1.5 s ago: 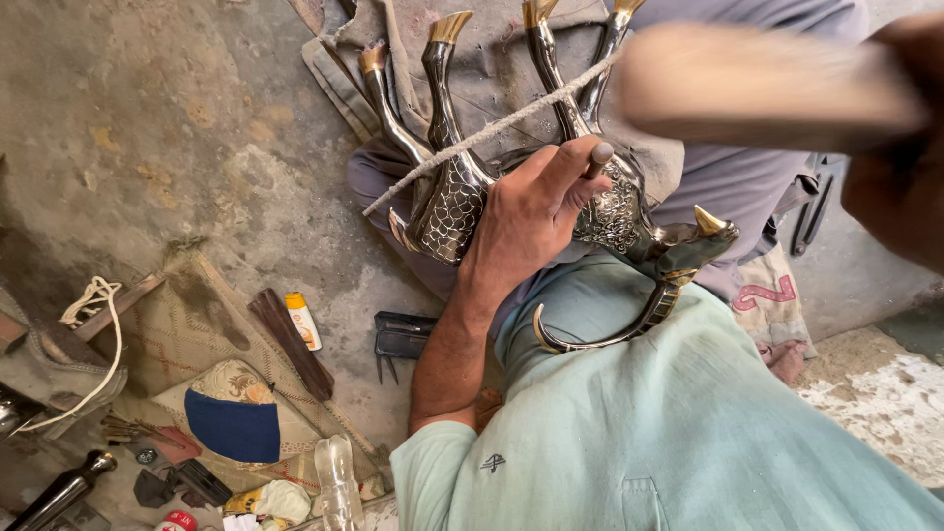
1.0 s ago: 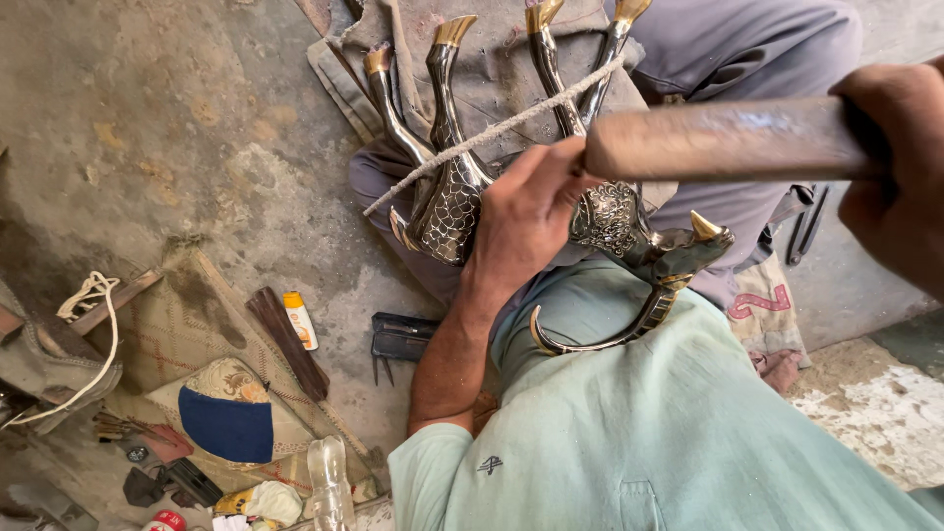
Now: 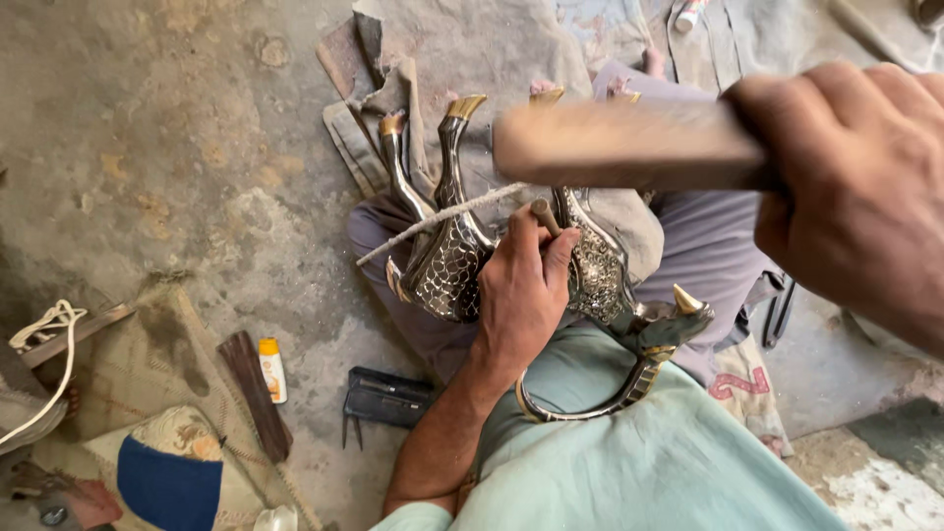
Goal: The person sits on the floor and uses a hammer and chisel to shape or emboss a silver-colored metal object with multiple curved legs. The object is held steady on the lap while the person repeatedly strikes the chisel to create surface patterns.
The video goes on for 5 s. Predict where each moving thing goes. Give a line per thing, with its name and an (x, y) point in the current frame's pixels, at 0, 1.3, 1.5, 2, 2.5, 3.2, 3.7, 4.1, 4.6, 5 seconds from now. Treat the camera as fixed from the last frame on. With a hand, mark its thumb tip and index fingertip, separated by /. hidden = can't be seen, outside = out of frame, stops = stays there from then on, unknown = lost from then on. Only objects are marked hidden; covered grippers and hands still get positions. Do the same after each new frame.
wooden mallet stick: (705, 145) (717, 167) (710, 168) (719, 156) (695, 157) (704, 150) (641, 129) (645, 122) (649, 115) (669, 138)
small metal chisel: (547, 220) (556, 215) (556, 217) (547, 215) (549, 213) (541, 241) (544, 232) stops
left hand: (575, 237)/(547, 220) (577, 225)/(553, 211) (578, 226)/(554, 210) (577, 224)/(544, 219) (577, 222)/(546, 219) (573, 244)/(551, 238) stops
right hand: (781, 166)/(733, 97) (796, 180)/(770, 136) (785, 179)/(754, 125) (786, 172)/(760, 107) (771, 173)/(752, 137) (797, 163)/(726, 95) (739, 136)/(685, 110) (718, 134)/(673, 87) (724, 128)/(689, 93) (733, 118)/(699, 103)

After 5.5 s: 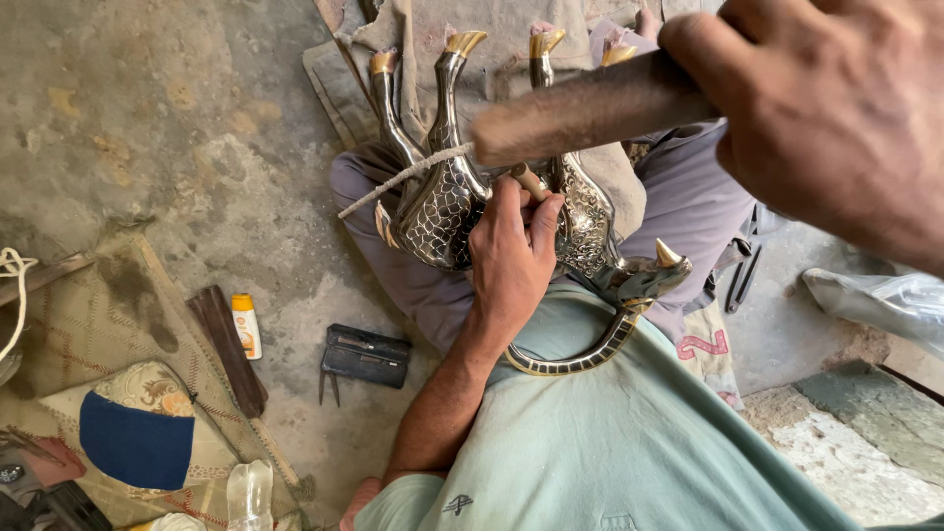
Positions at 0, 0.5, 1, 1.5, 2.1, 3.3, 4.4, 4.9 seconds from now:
wooden mallet stick: (656, 91) (669, 82) (646, 45) (669, 76) (651, 91) (645, 120) (657, 134) (667, 140)
small metal chisel: (533, 184) (533, 186) (532, 183) (533, 182) (530, 179) (537, 203) (538, 209) (543, 210)
left hand: (561, 198)/(537, 193) (560, 195)/(538, 188) (562, 196)/(532, 189) (564, 195)/(533, 188) (559, 195)/(533, 183) (561, 210)/(541, 208) (562, 216)/(545, 210) (566, 217)/(549, 213)
right hand: (729, 81)/(698, 54) (729, 63)/(704, 32) (725, 82)/(691, 21) (723, 60)/(703, 39) (726, 98)/(700, 52) (726, 110)/(673, 61) (733, 124)/(700, 92) (742, 125)/(709, 94)

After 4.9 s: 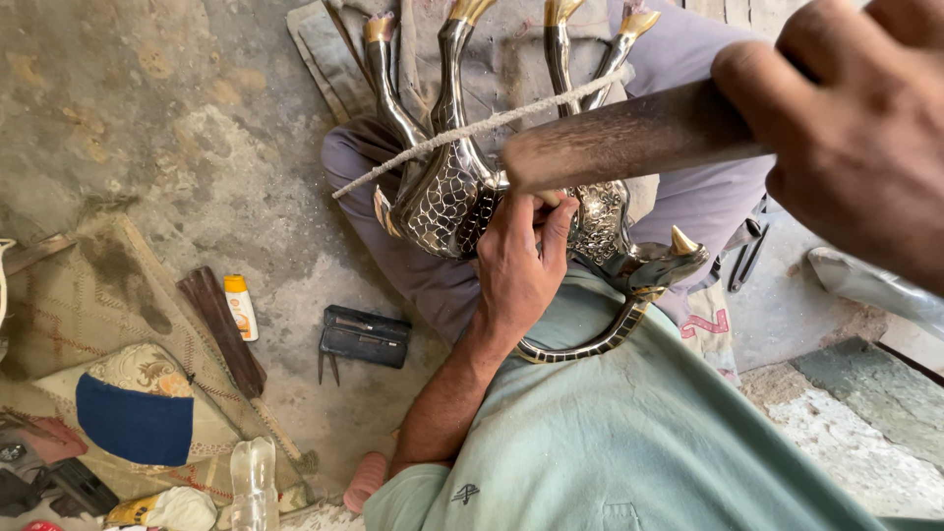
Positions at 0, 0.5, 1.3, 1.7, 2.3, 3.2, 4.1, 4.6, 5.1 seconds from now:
wooden mallet stick: (690, 124) (695, 129) (709, 136) (723, 115) (707, 137) (740, 107) (726, 153) (770, 192) (726, 181)
small metal chisel: (550, 196) (553, 194) (554, 205) (554, 211) (556, 208) (559, 203) (459, 229) (566, 204) (584, 208)
left hand: (575, 204)/(556, 199) (575, 202)/(557, 197) (566, 206)/(545, 177) (577, 218)/(555, 191) (576, 217)/(552, 189) (580, 216)/(560, 191) (495, 236)/(463, 215) (581, 228)/(570, 192) (585, 232)/(590, 189)
right hand: (774, 109)/(742, 74) (779, 123)/(731, 72) (780, 118)/(741, 70) (770, 102)/(768, 65) (779, 122)/(763, 77) (766, 109)/(765, 69) (716, 187)/(751, 157) (716, 235)/(755, 222) (731, 194)/(749, 176)

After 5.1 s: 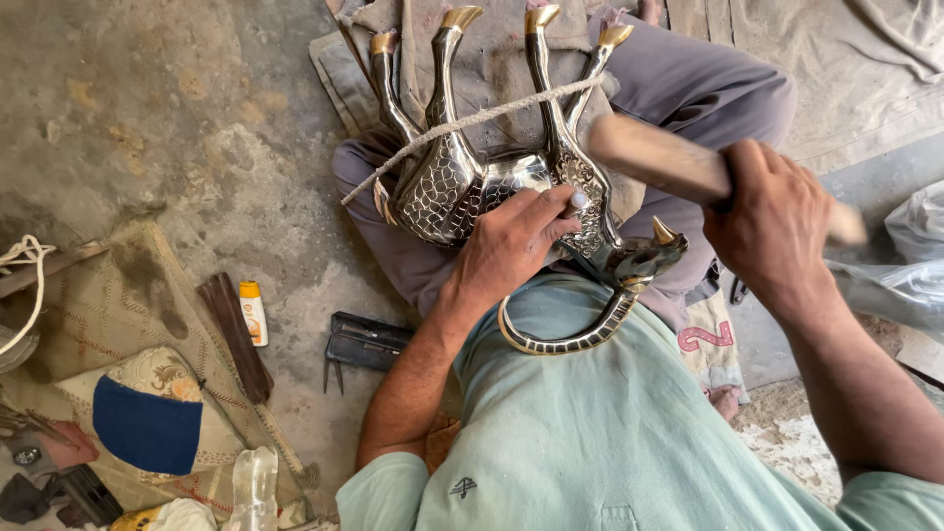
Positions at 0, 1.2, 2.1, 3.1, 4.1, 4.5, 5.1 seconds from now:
wooden mallet stick: (715, 177) (760, 187) (746, 165) (756, 157) (751, 148) (733, 179) (742, 146)
small metal chisel: (575, 204) (577, 208) (582, 207) (577, 207) (592, 202) (576, 201) (550, 200)
left hand: (578, 227)/(579, 185) (578, 228)/(575, 194) (577, 228)/(582, 191) (580, 224)/(582, 184) (583, 223)/(595, 179) (583, 220)/(591, 187) (570, 208)/(554, 185)
right hand: (722, 189)/(737, 171) (747, 207)/(751, 171) (754, 169)/(755, 144) (752, 167)/(775, 143) (750, 157)/(763, 148) (769, 173)/(778, 154) (766, 140)/(778, 132)

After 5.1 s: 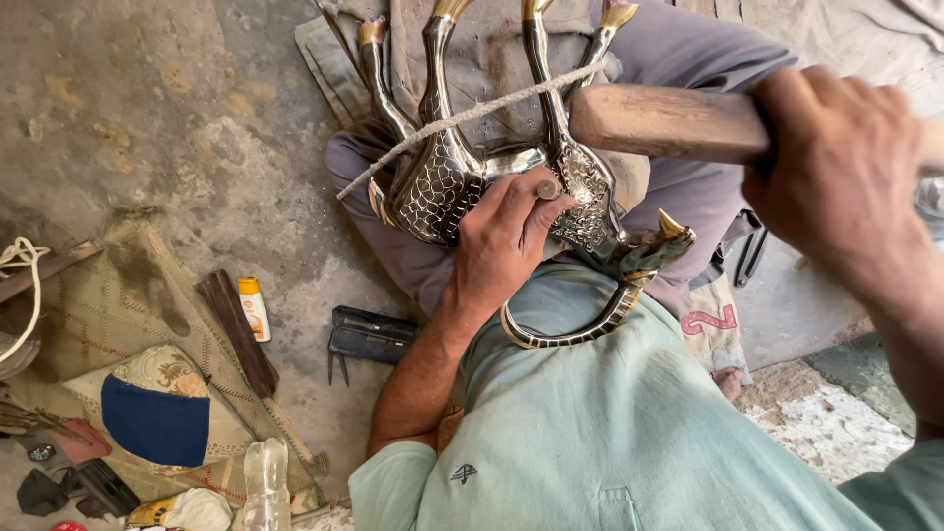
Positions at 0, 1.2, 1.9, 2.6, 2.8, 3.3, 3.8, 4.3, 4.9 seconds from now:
wooden mallet stick: (745, 130) (701, 120) (740, 154) (732, 135) (730, 135) (780, 66) (580, 30) (618, 46) outside
small metal chisel: (547, 192) (579, 178) (399, 273) (415, 272) (443, 244) (515, 127) (517, 123) (514, 124) (520, 115)
left hand: (569, 199)/(552, 176) (579, 205)/(577, 168) (437, 259)/(406, 249) (449, 271)/(420, 249) (473, 246)/(448, 221) (548, 144)/(515, 134) (547, 141)/(519, 124) (541, 137)/(513, 114) (545, 135)/(519, 125)
right hand: (769, 124)/(783, 115) (701, 137)/(709, 114) (696, 167)/(729, 153) (692, 161)/(720, 149) (689, 160)/(720, 148) (718, 140)/(769, 94) (637, 14)/outside (702, 41)/outside (737, 26)/outside

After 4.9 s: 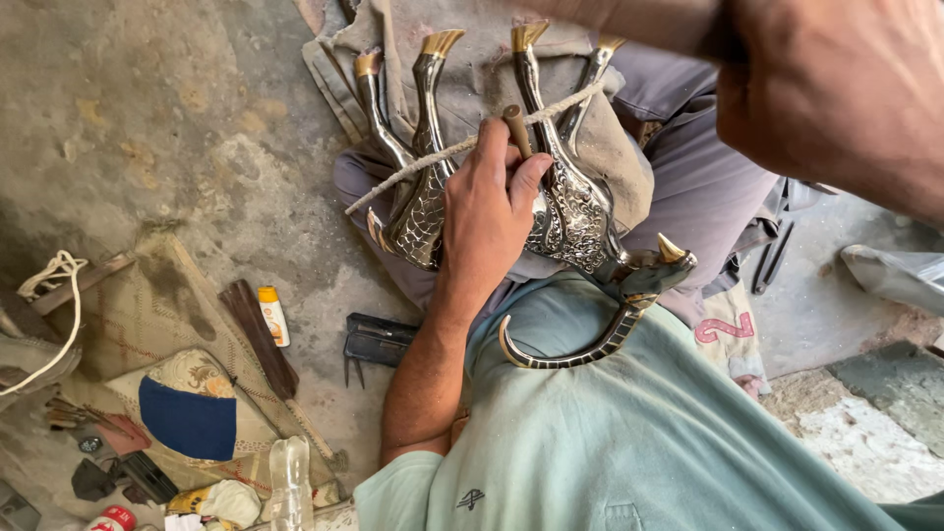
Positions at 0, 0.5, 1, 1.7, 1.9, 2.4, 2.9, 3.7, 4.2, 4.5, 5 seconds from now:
wooden mallet stick: (671, 21) (643, 51) (683, 68) (705, 80) (706, 82) (718, 98) (740, 111) (745, 135) (810, 112) (754, 161) (813, 133)
small metal chisel: (519, 136) (518, 136) (524, 148) (541, 157) (541, 158) (553, 162) (574, 164) (578, 176) (576, 179) (579, 186) (583, 188)
left hand: (544, 156)/(518, 146) (542, 156)/(515, 138) (550, 165)/(516, 128) (560, 177)/(537, 141) (557, 177)/(537, 143) (569, 185)/(551, 144) (576, 195)/(569, 148) (581, 203)/(577, 151) (577, 209)/(576, 161) (580, 212)/(584, 163) (582, 220)/(586, 169)
right hand: (739, 51)/(709, 20) (735, 56)/(688, 27) (757, 68)/(710, 21) (769, 75)/(733, 14) (776, 98)/(742, 55) (777, 87)/(749, 49) (791, 134)/(771, 65) (781, 152)/(790, 95) (765, 174)/(783, 114) (775, 175)/(784, 119) (762, 185)/(797, 126)

